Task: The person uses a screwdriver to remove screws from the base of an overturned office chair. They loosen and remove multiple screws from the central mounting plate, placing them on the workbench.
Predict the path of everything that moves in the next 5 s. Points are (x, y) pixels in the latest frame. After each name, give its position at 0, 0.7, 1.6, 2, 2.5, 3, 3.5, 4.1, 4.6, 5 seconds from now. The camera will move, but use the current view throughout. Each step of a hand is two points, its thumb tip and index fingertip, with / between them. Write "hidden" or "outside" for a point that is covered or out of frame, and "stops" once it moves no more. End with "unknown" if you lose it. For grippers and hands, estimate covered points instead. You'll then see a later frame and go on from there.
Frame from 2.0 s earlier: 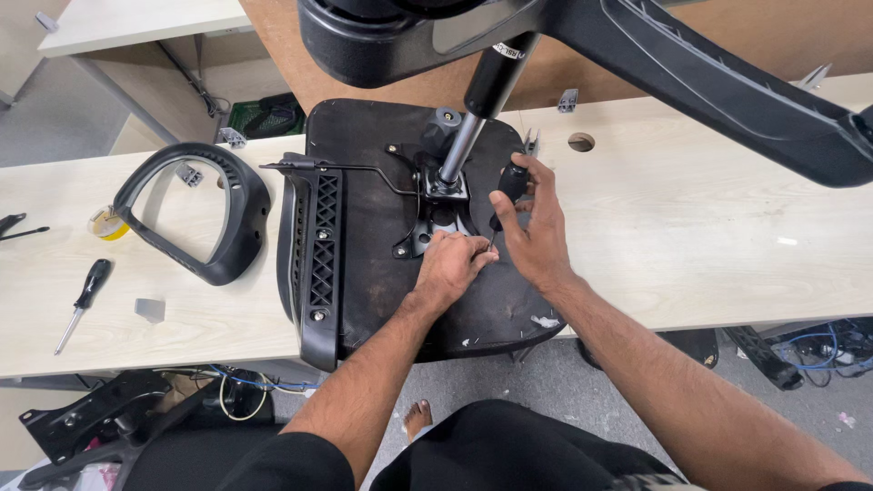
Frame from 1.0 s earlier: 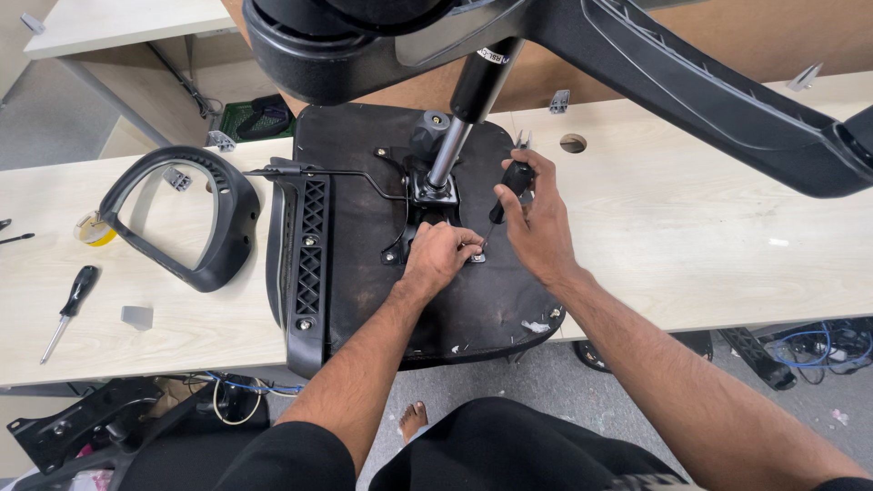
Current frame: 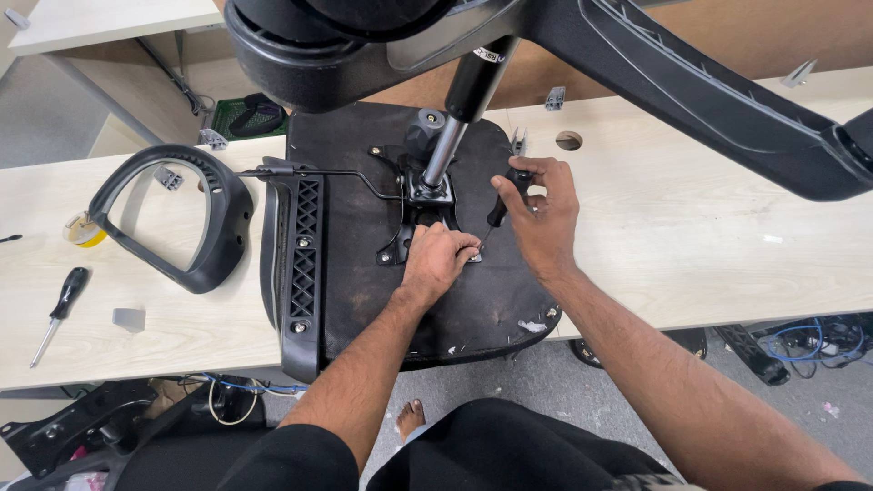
right hand: (495, 180)/(512, 164) (522, 177)/(534, 160) (497, 177)/(515, 158) (504, 174)/(520, 155) (504, 178)/(515, 155) (495, 187)/(508, 162) (507, 183)/(515, 154) (497, 185)/(508, 163) (507, 189)/(512, 156) (495, 191)/(511, 162)

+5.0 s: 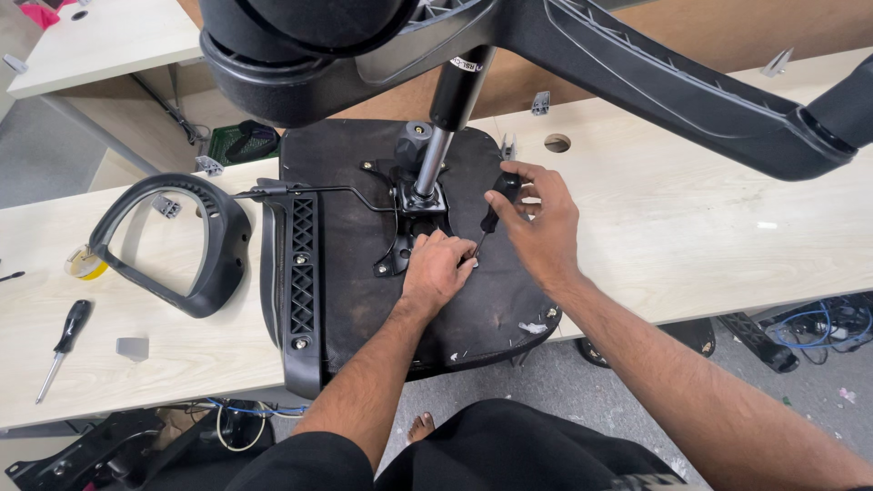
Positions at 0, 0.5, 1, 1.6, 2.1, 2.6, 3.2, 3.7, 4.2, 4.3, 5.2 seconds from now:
left hand: (475, 263)/(472, 258) (475, 263)/(473, 253) (478, 270)/(469, 261) (475, 267)/(470, 262) (481, 249)/(471, 223) (490, 223)/(478, 200) (489, 228)/(477, 207) (486, 225)/(478, 198) (485, 225)/(478, 205) (484, 223)/(476, 200) (486, 227)/(472, 209)
right hand: (487, 196)/(501, 166) (504, 192)/(509, 158) (482, 200)/(493, 165) (484, 190)/(491, 169) (500, 188)/(490, 165) (481, 190)/(492, 176) (478, 199)/(491, 170) (486, 200)/(485, 174) (484, 202)/(487, 165) (485, 202)/(485, 165) (475, 202)/(477, 179)

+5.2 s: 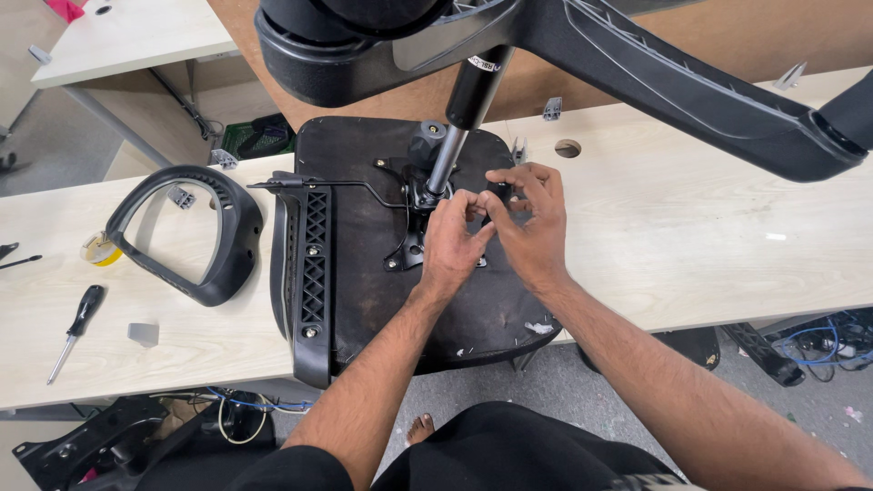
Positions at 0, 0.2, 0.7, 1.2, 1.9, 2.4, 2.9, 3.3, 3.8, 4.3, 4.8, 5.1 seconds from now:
black-handled screwdriver: (491, 209) (490, 209) (495, 209) (495, 208) (496, 209) (495, 205) (497, 203) (496, 205) (499, 203) (504, 197) stops
left hand: (497, 224)/(483, 206) (496, 226)/(486, 203) (502, 225)/(486, 200) (503, 223)/(487, 205) (503, 226)/(490, 205) (502, 219)/(494, 200) (501, 222)/(499, 201) (498, 221)/(491, 203) (505, 220)/(493, 201) (485, 256)/(486, 245) (486, 257)/(484, 255) (491, 251)/(486, 245)
right hand: (487, 198)/(491, 175) (490, 197)/(491, 171) (496, 189)/(499, 168) (493, 189)/(498, 178) (494, 190)/(498, 173) (500, 195)/(501, 162) (501, 197)/(495, 162) (501, 200)/(494, 165) (496, 185)/(500, 153) (509, 180)/(517, 145) (498, 192)/(512, 156) (509, 191)/(511, 150)

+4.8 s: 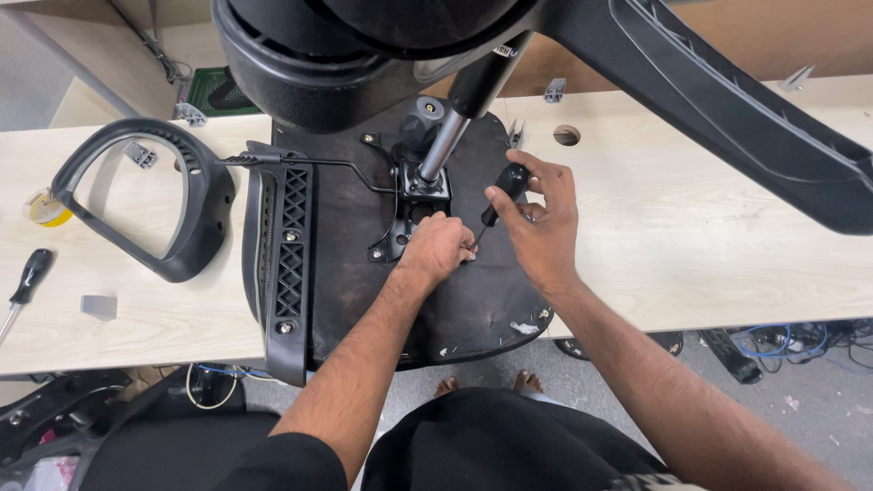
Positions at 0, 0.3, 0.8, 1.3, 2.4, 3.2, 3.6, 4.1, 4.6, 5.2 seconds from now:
black-handled screwdriver: (496, 203) (500, 197) (498, 207) (499, 202) (499, 198) (501, 200) (501, 204) (507, 202) (514, 201) (514, 201)
left hand: (472, 256)/(470, 252) (478, 250)/(473, 243) (502, 233)/(481, 219) (502, 218)/(487, 196) (498, 217)/(486, 190) (508, 217)/(501, 194) (506, 228)/(494, 194) (511, 229)/(494, 203) (480, 252)/(466, 239) (478, 252)/(471, 251)
right hand: (491, 193)/(509, 155) (503, 193)/(508, 149) (502, 189)/(500, 156) (501, 189)/(500, 152) (504, 184)/(509, 156) stops

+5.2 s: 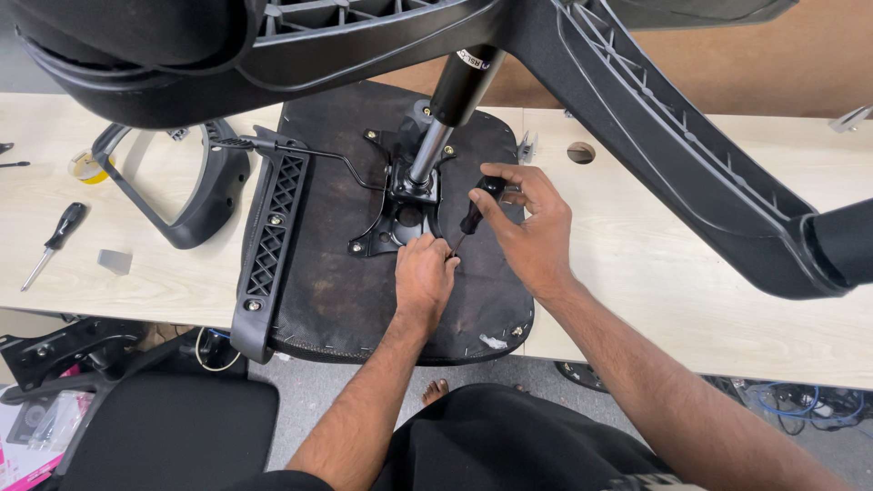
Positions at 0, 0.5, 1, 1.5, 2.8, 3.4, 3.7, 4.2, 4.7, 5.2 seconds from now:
left hand: (457, 259)/(449, 257) (457, 258)/(451, 260) (457, 257)/(452, 261) (458, 259)/(452, 258) (480, 223)/(474, 200) (475, 225)/(464, 192) (475, 228)/(459, 203) (475, 228)/(460, 202) (474, 232)/(462, 202) (474, 235)/(469, 200)
right hand: (474, 196)/(482, 170) (475, 196)/(483, 170) (467, 201)/(483, 174) (471, 198)/(482, 167) (480, 196)/(477, 165) (484, 200)/(478, 165) (465, 201)/(468, 181) (467, 205)/(466, 180) (479, 203)/(473, 172) (472, 209)/(464, 159)

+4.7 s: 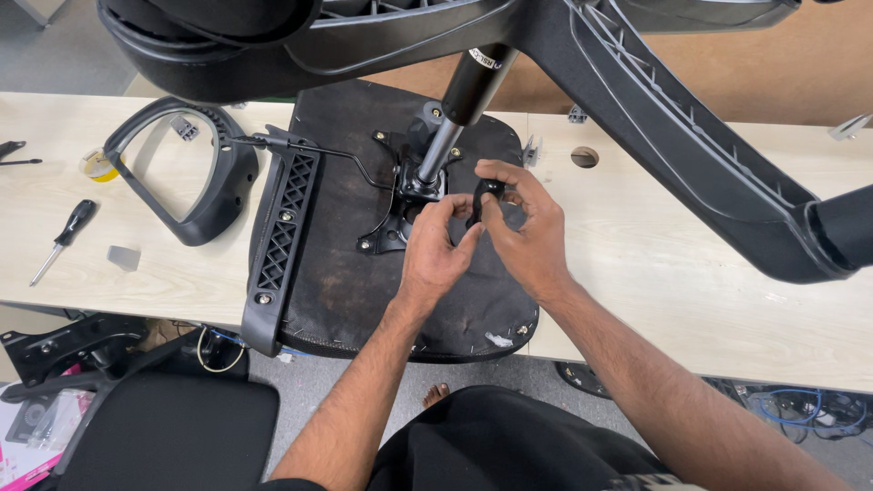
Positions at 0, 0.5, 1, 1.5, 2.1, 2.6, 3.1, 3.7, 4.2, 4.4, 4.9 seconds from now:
left hand: (480, 230)/(470, 201) (481, 234)/(476, 198) (478, 235)/(463, 210) (478, 230)/(464, 205) (478, 224)/(466, 204) (480, 226)/(468, 204) (474, 224)/(474, 198) (480, 225)/(471, 202) (486, 222)/(476, 196) (487, 229)/(472, 206) (453, 260)/(457, 244)
right hand: (487, 200)/(482, 170) (481, 206)/(474, 157) (469, 204)/(490, 158) (470, 204)/(471, 170) (470, 202)/(475, 169) (478, 198)/(477, 167) (489, 194)/(483, 163) (493, 192)/(489, 156) (492, 188)/(493, 151) (486, 191)/(489, 156) (484, 187)/(485, 158)

